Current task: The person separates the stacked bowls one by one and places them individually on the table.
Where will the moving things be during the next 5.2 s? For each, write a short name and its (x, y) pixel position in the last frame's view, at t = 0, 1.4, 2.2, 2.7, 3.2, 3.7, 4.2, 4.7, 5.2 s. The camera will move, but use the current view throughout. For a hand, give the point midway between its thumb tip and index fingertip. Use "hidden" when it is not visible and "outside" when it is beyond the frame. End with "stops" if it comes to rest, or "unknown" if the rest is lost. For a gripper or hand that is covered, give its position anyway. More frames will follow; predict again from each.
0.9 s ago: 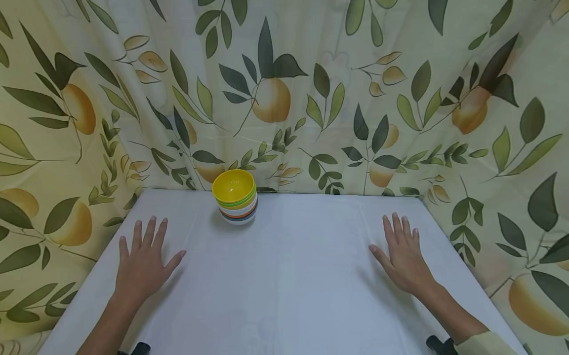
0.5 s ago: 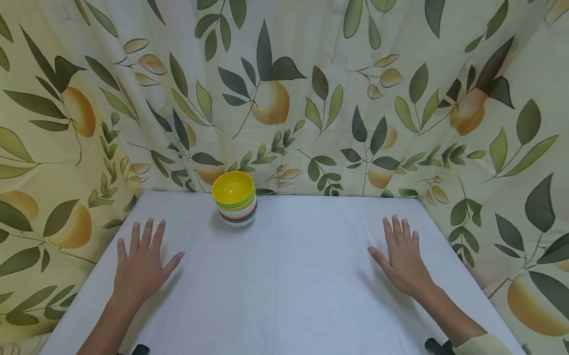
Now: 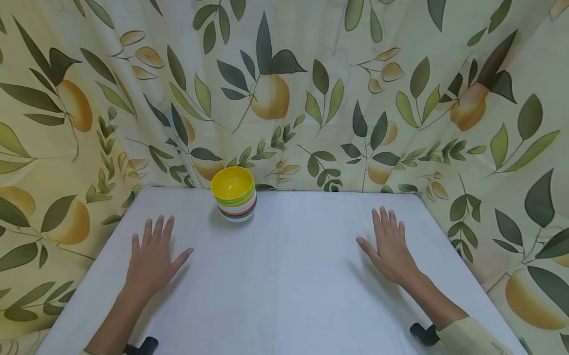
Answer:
left hand: (193, 234) (238, 210) (243, 208) stops
right hand: (373, 224) (273, 183) (255, 178) (252, 178) (245, 183) (242, 184) (243, 184) (242, 183) (241, 179)

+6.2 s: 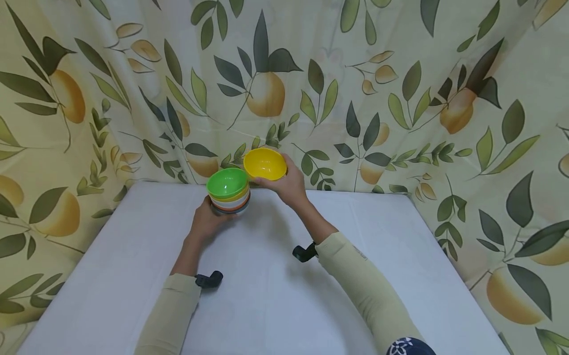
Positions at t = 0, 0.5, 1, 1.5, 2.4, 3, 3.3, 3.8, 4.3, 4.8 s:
yellow plastic bowl: (265, 166) (274, 181) (272, 193) (271, 198) stops
green plastic bowl: (228, 183) (228, 183) (228, 183) (228, 183) (228, 183) (228, 183) (223, 174) (223, 176) (226, 173) (242, 162)
right hand: (275, 166) (285, 181) (286, 192) (284, 198) (287, 197) (248, 179) (238, 180) (240, 178) (239, 174) (254, 163)

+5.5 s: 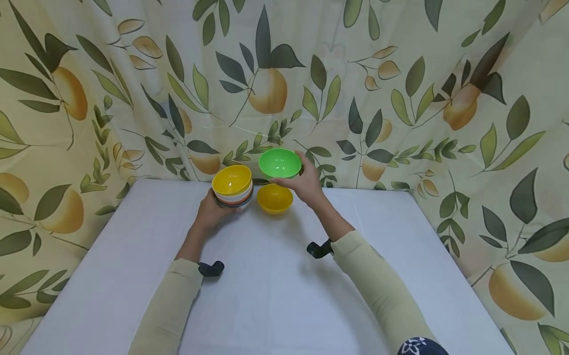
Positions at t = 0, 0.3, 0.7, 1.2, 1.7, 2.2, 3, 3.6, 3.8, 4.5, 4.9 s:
green plastic bowl: (280, 164) (293, 166) (305, 175) (309, 187) (313, 194) (314, 196) stops
right hand: (293, 164) (307, 167) (316, 176) (322, 187) (327, 194) (327, 196) (328, 198) (329, 200) (329, 200) (313, 180) (283, 172)

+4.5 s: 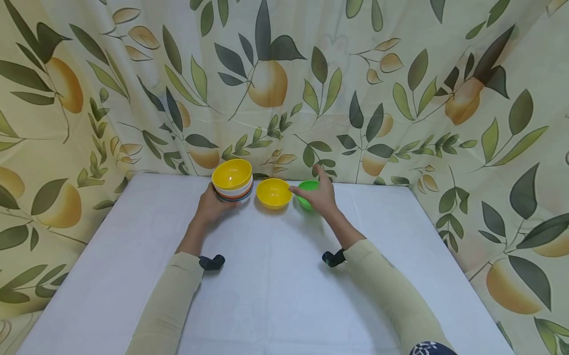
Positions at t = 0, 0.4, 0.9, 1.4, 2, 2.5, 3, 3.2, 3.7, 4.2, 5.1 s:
yellow plastic bowl: (232, 175) (232, 175) (232, 175) (232, 175) (232, 174) (232, 174) (231, 174) (231, 172) (232, 170) (238, 165) (260, 160)
right hand: (313, 175) (283, 167) (264, 163) (250, 170) (246, 172) (244, 173) (245, 172) (245, 171) (248, 168) (254, 164) (276, 159)

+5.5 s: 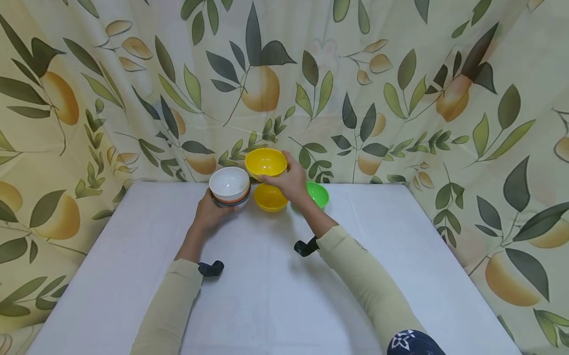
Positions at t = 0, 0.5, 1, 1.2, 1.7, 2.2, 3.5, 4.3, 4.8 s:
yellow plastic bowl: (266, 164) (280, 165) (295, 168) (302, 171) (319, 174) (331, 176) (350, 186) (350, 194) (349, 197)
right hand: (282, 162) (297, 164) (311, 168) (317, 170) (335, 174) (347, 176) (364, 187) (366, 194) (364, 198)

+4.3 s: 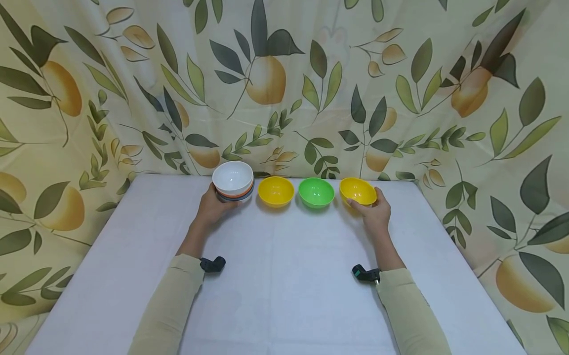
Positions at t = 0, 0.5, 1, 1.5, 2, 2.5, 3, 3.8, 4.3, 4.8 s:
right hand: (373, 192) (371, 195) (371, 197) (371, 198) (378, 193) (358, 178) (296, 159) (257, 166) (248, 177) (244, 177)

